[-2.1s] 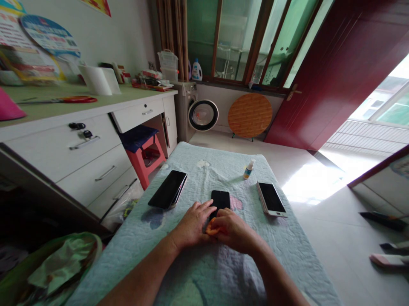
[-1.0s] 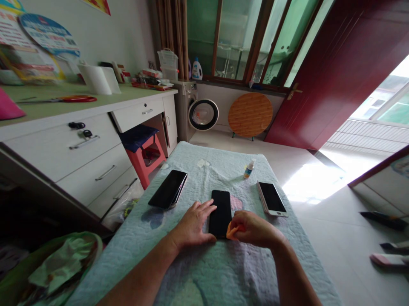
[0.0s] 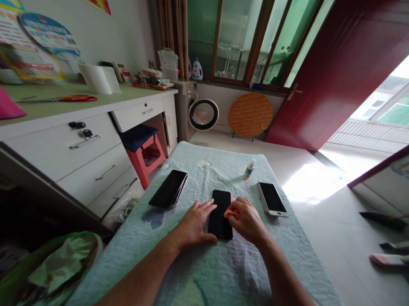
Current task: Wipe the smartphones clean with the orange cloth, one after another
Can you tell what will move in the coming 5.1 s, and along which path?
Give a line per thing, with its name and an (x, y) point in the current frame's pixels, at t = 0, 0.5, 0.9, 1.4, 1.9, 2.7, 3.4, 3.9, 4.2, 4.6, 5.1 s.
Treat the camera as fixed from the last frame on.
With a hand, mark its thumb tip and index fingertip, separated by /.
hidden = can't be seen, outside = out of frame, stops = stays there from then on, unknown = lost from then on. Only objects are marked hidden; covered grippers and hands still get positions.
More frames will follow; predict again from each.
orange cloth: (230, 213) (213, 224) (216, 231) (215, 231) (229, 236) (228, 226) (224, 202) (212, 223) (218, 204) (222, 204) (216, 219)
left hand: (221, 245)/(218, 207) (220, 245)/(219, 206) (219, 243)/(220, 208) (218, 239)/(219, 210) (212, 239)/(219, 206) (214, 240)/(219, 206) (214, 240)/(220, 205) (215, 240)/(219, 207) (215, 238)/(218, 202) (216, 239)/(218, 202) (217, 241)/(219, 205)
right hand: (231, 214)/(228, 216) (214, 223)/(210, 227) (218, 235)/(215, 238) (219, 234)/(214, 239) (235, 240)/(228, 244) (230, 227)/(226, 229) (224, 204)/(220, 204) (211, 223)/(210, 228) (217, 203)/(215, 205) (223, 204)/(218, 204) (218, 220)/(215, 222)

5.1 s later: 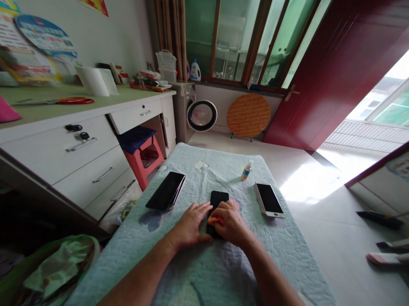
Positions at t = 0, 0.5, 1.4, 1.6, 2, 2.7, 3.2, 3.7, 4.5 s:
orange cloth: (213, 221) (227, 205) (227, 220) (228, 226) (229, 231) (226, 198) (212, 205) (220, 201) (223, 192)
left hand: (214, 243)/(216, 207) (213, 243)/(215, 207) (214, 243)/(215, 208) (214, 242)/(215, 208) (213, 241)/(215, 208) (211, 242)/(214, 207) (212, 241)/(213, 197) (214, 242)/(215, 206) (212, 240)/(214, 208)
right hand: (215, 222)/(212, 224) (226, 206)/(224, 206) (229, 220)/(229, 223) (232, 227)/(231, 231) (235, 232)/(230, 236) (226, 197)/(224, 197) (217, 214)/(208, 215) (223, 201)/(218, 200) (224, 202)/(219, 194)

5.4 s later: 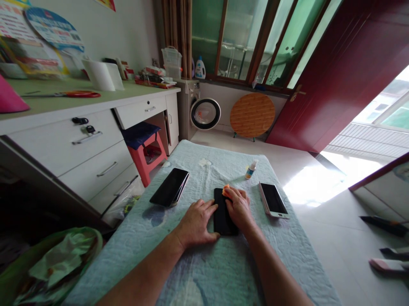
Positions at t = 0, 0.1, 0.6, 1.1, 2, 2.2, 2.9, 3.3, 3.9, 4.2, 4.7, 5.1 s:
orange cloth: (226, 190) (224, 189) (217, 195) (215, 196) (220, 196) (219, 195) (223, 189) (229, 191) (218, 190) (220, 190) (231, 189) (228, 192)
left hand: (218, 237)/(221, 207) (219, 237)/(221, 208) (226, 240)/(223, 207) (222, 236)/(223, 209) stops
right hand: (229, 200)/(223, 190) (226, 201)/(221, 190) (219, 203)/(213, 197) (219, 202)/(211, 196) (223, 207)/(216, 198) (222, 205)/(214, 197) (223, 201)/(218, 190) (231, 197)/(227, 191) (217, 201)/(212, 193) (217, 200)/(214, 191) (230, 195)/(227, 190) (229, 197)/(223, 194)

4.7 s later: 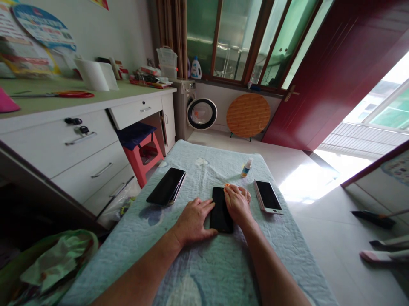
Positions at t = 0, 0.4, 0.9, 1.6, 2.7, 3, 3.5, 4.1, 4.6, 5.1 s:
orange cloth: (227, 187) (224, 190) (219, 220) (221, 198) (241, 223) (242, 230) (232, 217) (226, 196) (231, 198) (232, 199)
right hand: (227, 193)/(223, 189) (226, 195)/(219, 192) (227, 225)/(218, 233) (222, 199)/(217, 203) (239, 217)/(232, 218) (240, 224)/(234, 227) (230, 211)/(224, 209) (228, 196)/(223, 195) (232, 194)/(231, 195) (235, 196)/(231, 197)

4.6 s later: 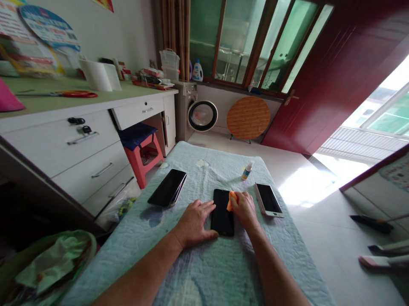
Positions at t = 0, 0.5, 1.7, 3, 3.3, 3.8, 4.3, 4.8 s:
orange cloth: (231, 201) (232, 202) (221, 185) (226, 188) (230, 196) (233, 221) (239, 241) (224, 204)
right hand: (233, 197)/(231, 197) (235, 198)/(232, 200) (221, 188)/(220, 187) (226, 187)/(227, 191) (232, 190)/(232, 194) (235, 210)/(235, 217) (237, 229)/(237, 240) (223, 198)/(223, 200)

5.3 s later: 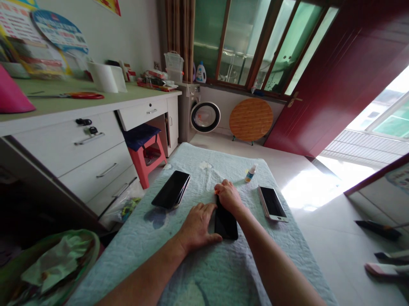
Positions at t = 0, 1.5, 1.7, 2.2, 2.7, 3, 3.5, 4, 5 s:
orange cloth: (217, 190) (226, 215) (231, 213) (220, 224) (226, 235) (227, 235) (221, 236) (232, 237) (233, 237)
left hand: (226, 241)/(219, 208) (220, 241)/(219, 199) (223, 240)/(221, 204) (217, 238)/(222, 208) (215, 226)/(223, 214) (216, 225)/(223, 215) (221, 227)/(224, 215) (217, 227)/(223, 215) (216, 227)/(222, 214)
right hand: (218, 191)/(215, 193) (228, 216)/(223, 221) (234, 212)/(228, 214) (223, 226)/(221, 232) (228, 237)/(223, 239) (228, 237)/(226, 236) (220, 237)/(219, 237) (234, 235)/(230, 235) (235, 237)/(232, 237)

